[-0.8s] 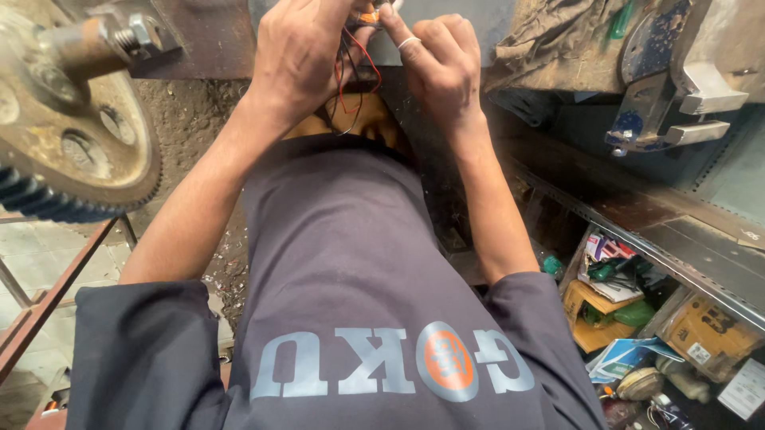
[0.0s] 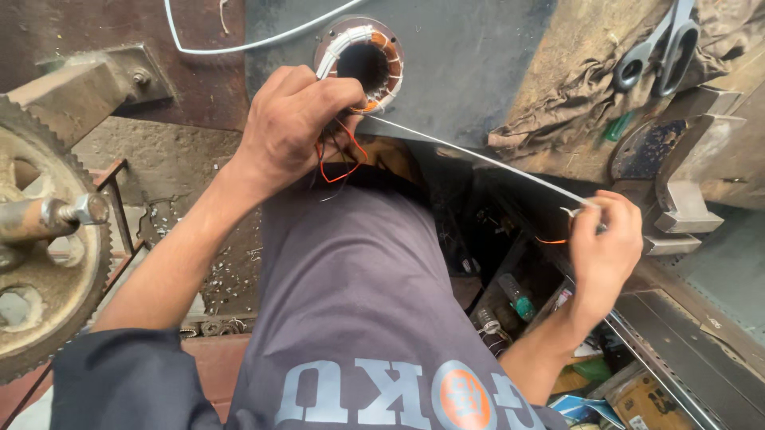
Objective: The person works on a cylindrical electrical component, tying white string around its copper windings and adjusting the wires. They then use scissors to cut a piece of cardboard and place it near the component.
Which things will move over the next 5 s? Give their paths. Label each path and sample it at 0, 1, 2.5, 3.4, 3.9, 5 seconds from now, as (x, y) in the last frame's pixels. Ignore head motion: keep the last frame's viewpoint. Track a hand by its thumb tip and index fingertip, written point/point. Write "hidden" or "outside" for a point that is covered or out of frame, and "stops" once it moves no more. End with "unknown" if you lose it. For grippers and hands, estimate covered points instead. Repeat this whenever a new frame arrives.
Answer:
copper-wound stator with lead wires: (360, 66) hidden (372, 87) (372, 87) (372, 87) (403, 111)
white string: (484, 159) hidden (397, 118) (376, 116) (388, 121) (400, 107)
left hand: (354, 119)/(357, 104) (356, 99)/(354, 90) (359, 142)/(352, 130) (332, 140)/(343, 122) (343, 153)/(359, 143) (380, 105)/(407, 87)
right hand: (601, 211)/(600, 196) (381, 112)/(378, 104) (388, 128)/(403, 98) (384, 115)/(394, 110) (384, 126)/(390, 120) (388, 105)/(380, 93)

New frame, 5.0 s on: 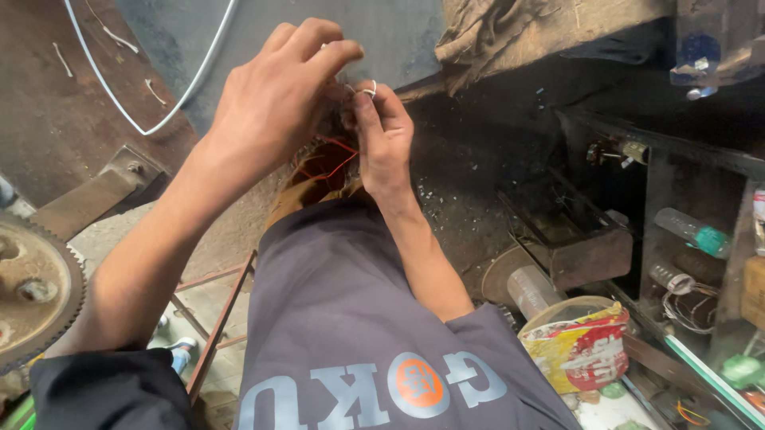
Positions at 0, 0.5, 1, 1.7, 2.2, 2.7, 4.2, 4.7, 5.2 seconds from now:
copper-wound stator with lead wires: (331, 86) (326, 90) (323, 92) (311, 85) (302, 81) (293, 49) (294, 62) stops
white string: (368, 90) (379, 103) (350, 105) (348, 92) (333, 113) (347, 100) (387, 79) (400, 97) (380, 104)
left hand: (338, 97)/(351, 66) (339, 112)/(329, 95) (330, 110)/(323, 95) (331, 93)/(328, 79) (275, 10)/(269, 5) (302, 98)/(308, 70) (370, 86)/(364, 97) (377, 113)/(359, 110) (353, 112)/(366, 111)
right hand: (365, 95)/(354, 89) (349, 111)/(355, 104) (343, 116)/(338, 109) (336, 105)/(330, 103) (323, 130)/(323, 91) (344, 109)/(349, 96) (393, 90)/(395, 78) (436, 95)/(425, 92) (412, 129)/(399, 116)

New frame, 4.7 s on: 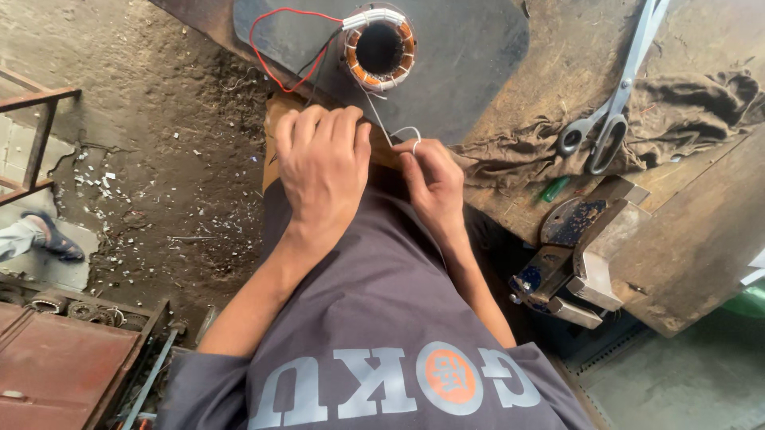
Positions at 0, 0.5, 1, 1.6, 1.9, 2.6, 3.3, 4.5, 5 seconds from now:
white string: (387, 134) (369, 122) (369, 102) (376, 105) (374, 121) (397, 134) (395, 132) (403, 134) (406, 137)
left hand: (365, 127)/(357, 112) (348, 106)/(355, 115) (359, 149)/(350, 103) (346, 135)/(353, 108) (365, 139)/(359, 117) (382, 141)/(385, 134) (373, 154)/(375, 129) (377, 137)/(368, 130) (371, 138)/(358, 132)
right hand: (406, 156)/(402, 147) (369, 159)/(373, 143) (367, 112)/(376, 99) (364, 110)/(372, 106) (381, 127)/(381, 126) (397, 136)/(396, 133) (392, 133)/(398, 127) (401, 128)/(414, 127) (423, 140)/(433, 137)

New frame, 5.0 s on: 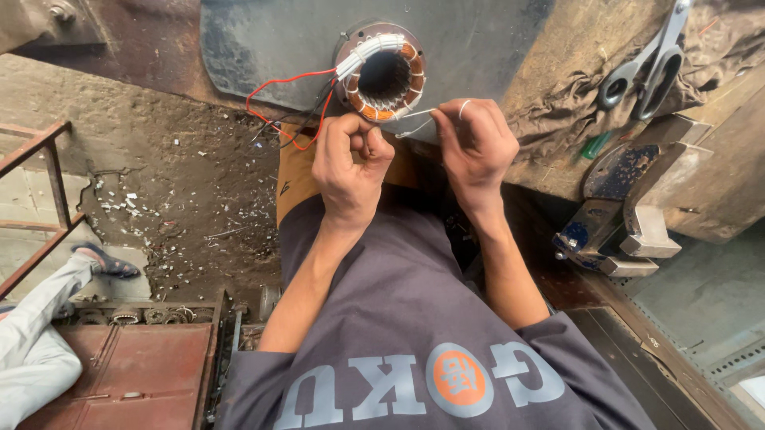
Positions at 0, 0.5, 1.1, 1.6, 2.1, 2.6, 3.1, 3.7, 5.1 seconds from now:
white string: (418, 117) (409, 120) (404, 125) (414, 129) (419, 173) (366, 77) (387, 70) (402, 93) (372, 234)
large gray-handled scissors: (660, 48) (660, 48) (660, 48) (660, 48) (660, 48) (671, 17) (717, 33) (479, 146) (560, 43)
left hand: (381, 128)/(367, 126) (385, 116)/(358, 101) (378, 103)/(364, 105) (361, 87)/(349, 85) (380, 71)/(338, 50) (367, 81)/(352, 77) (385, 76)/(374, 73) (400, 102)/(389, 101) (555, 292)/(566, 273)
right hand: (436, 114)/(447, 109) (421, 131)/(408, 110) (418, 138)/(399, 115) (436, 187)/(420, 172) (536, 199)/(520, 190) (623, 49)/outside (708, 91)/(723, 38) (551, 209)/(498, 150) (602, 98)/(583, 16)

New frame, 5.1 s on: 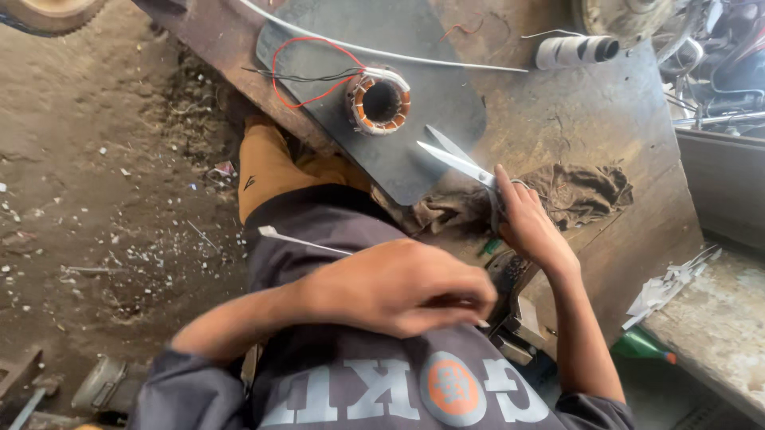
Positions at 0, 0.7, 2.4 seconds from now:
white string: (320, 246) (516, 127) (426, 115)
large gray-handled scissors: (480, 176) (469, 164) (469, 164)
left hand: (468, 328)/(477, 313) (467, 13)/outside (342, 98)/(365, 49)
right hand: (503, 224)/(496, 165) (516, 144)/(497, 147) (444, 58)/(484, 22)

